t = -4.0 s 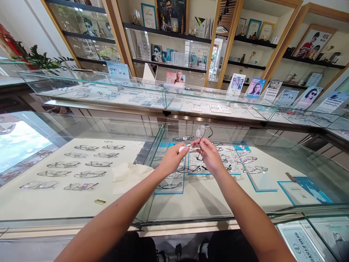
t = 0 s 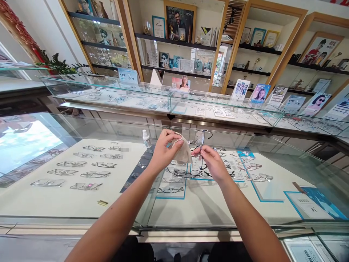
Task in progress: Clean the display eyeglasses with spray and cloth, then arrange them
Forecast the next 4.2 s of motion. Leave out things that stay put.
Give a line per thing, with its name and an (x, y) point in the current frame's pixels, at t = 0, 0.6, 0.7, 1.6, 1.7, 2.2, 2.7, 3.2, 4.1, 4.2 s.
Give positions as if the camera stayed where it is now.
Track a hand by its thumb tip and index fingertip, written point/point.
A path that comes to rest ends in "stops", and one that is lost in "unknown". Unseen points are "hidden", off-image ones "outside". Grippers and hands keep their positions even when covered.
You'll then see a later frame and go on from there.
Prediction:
dark thin-framed eyeglasses with tag: (200, 146) (197, 149) (195, 152) (195, 151) (195, 151) (194, 152) stops
beige cleaning cloth: (182, 151) (171, 154) hidden (192, 147) (193, 148) (194, 151) (194, 153) (202, 149) stops
left hand: (183, 140)/(182, 141) (179, 139)/(177, 140) (178, 137)/(173, 136) (190, 146)/(185, 149) (190, 146)/(188, 149) (190, 145)/(186, 143) (193, 148)/(189, 153) (190, 148)/(191, 150) (194, 147)/(191, 150) (193, 148)/(191, 149)
right hand: (201, 149)/(196, 154) (198, 153)/(194, 159) (196, 154)/(192, 160) (191, 155)/(189, 160) (191, 155)/(190, 161) (189, 156)/(186, 162) stops

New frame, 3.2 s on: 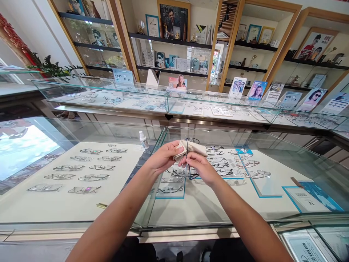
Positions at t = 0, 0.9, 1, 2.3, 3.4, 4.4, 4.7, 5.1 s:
dark thin-framed eyeglasses with tag: (188, 154) (189, 154) (189, 154) (197, 120) (189, 122) (197, 115) (210, 111) (200, 115)
beige cleaning cloth: (189, 149) (190, 149) (191, 148) (196, 113) (187, 119) (187, 115) (187, 122) (193, 132)
left hand: (187, 148)/(188, 150) (190, 147)/(188, 150) (190, 147)/(189, 149) (198, 121)/(194, 116) (183, 107)/(185, 119) (179, 101)/(186, 110) (184, 107)/(190, 116) (196, 115)/(197, 131)
right hand: (185, 158)/(185, 165) (187, 157)/(184, 163) (187, 157)/(185, 163) (198, 124)/(195, 129) (187, 126)/(187, 131) (196, 117)/(193, 122) (210, 109)/(205, 111) (199, 113)/(194, 114)

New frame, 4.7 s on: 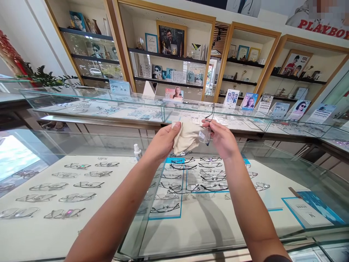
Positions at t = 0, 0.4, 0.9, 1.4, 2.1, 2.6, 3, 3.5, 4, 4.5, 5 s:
dark thin-framed eyeglasses with tag: (209, 125) (199, 129) (197, 128) (200, 128) (200, 127) (198, 126) (201, 126) stops
beige cleaning cloth: (187, 137) (192, 147) (191, 145) (196, 140) (194, 141) (193, 143) (197, 141) (194, 144) (197, 141) (192, 145) (196, 143)
left hand: (183, 122)/(189, 130) (195, 131)/(197, 146) (197, 131)/(195, 143) (204, 144)/(199, 139) (196, 132)/(194, 140) (194, 130)/(194, 135) (201, 143)/(201, 137) (198, 133)/(196, 134) (201, 142)/(199, 136) (194, 129)/(191, 137) (201, 141)/(198, 136)
right hand: (209, 124)/(204, 126) (198, 127)/(193, 129) (194, 129)/(188, 130) (198, 126)/(193, 126) (199, 126)/(193, 126) (195, 128)/(195, 130) (201, 125)/(202, 127) (197, 126)/(197, 129) (200, 125)/(201, 127) (195, 128)/(196, 131) (200, 126)/(201, 128)

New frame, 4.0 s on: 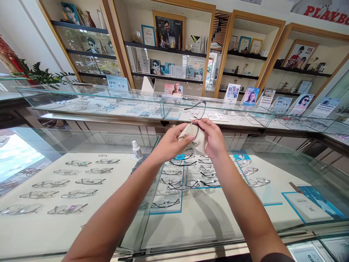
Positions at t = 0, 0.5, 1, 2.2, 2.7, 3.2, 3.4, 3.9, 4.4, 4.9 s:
dark thin-framed eyeglasses with tag: (198, 121) (196, 119) (198, 119) (195, 119) (196, 119) (197, 123) (198, 122) (201, 141) (200, 160) (196, 154)
beige cleaning cloth: (195, 138) (190, 142) (193, 139) (189, 142) (192, 142) (195, 144) (197, 145) (178, 160) (120, 192) (116, 187)
left hand: (198, 138)/(197, 132) (191, 125)/(188, 133) (198, 137)/(196, 132) (191, 125)/(189, 134) (198, 134)/(195, 132) (195, 131)/(192, 136) (201, 144)/(197, 138) (170, 143)/(177, 153) (128, 171)/(123, 178) (150, 147)/(148, 139)
right hand: (198, 121)/(199, 122) (192, 123)/(193, 127) (197, 121)/(198, 124) (192, 125)/(192, 127) (195, 122)/(195, 126) (195, 122)/(197, 125) (198, 123)/(199, 125) (203, 137)/(203, 137) (205, 162)/(203, 163) (205, 157)/(205, 158)

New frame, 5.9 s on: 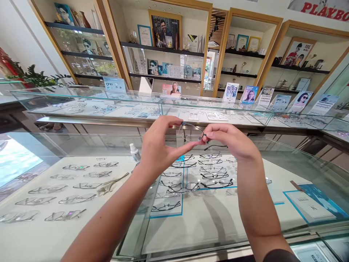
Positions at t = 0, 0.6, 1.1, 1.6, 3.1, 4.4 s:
dark thin-framed eyeglasses with tag: (196, 133) (182, 118) (186, 120) (189, 119) (187, 118) (184, 115)
left hand: (198, 141)/(184, 124) (176, 123)/(157, 114) (181, 126)/(160, 116) (182, 127)/(164, 115) (181, 126)/(164, 114) (173, 122)/(158, 107)
right hand: (205, 134)/(206, 141) (199, 128)/(208, 118) (202, 130)/(210, 118) (206, 128)/(212, 118) (205, 128)/(210, 118) (204, 124)/(206, 114)

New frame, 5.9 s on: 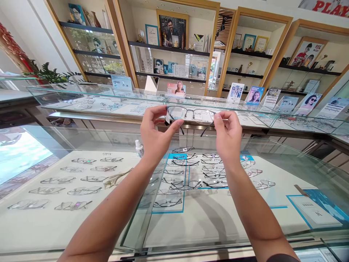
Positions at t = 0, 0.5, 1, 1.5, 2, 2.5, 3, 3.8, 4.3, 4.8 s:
dark thin-framed eyeglasses with tag: (190, 115) (189, 116) (190, 116) (189, 116) (188, 115) (188, 115) (190, 119) (190, 125) (193, 129) (195, 126)
left hand: (182, 121)/(167, 109) (184, 122)/(165, 110) (185, 123)/(166, 109) (185, 124)/(167, 109) (185, 124)/(165, 108) (184, 123)/(163, 107) (185, 125)/(172, 111) (193, 135)/(185, 112) (193, 137)/(184, 112) (186, 130)/(186, 133)
right hand: (216, 114)/(216, 119) (214, 115)/(213, 120) (215, 115)/(215, 118) (213, 115)/(215, 117) (213, 115)/(215, 114) (213, 114)/(213, 116) (213, 117)/(211, 117) (199, 129)/(198, 133) (195, 131)/(193, 134) (199, 129)/(197, 130)

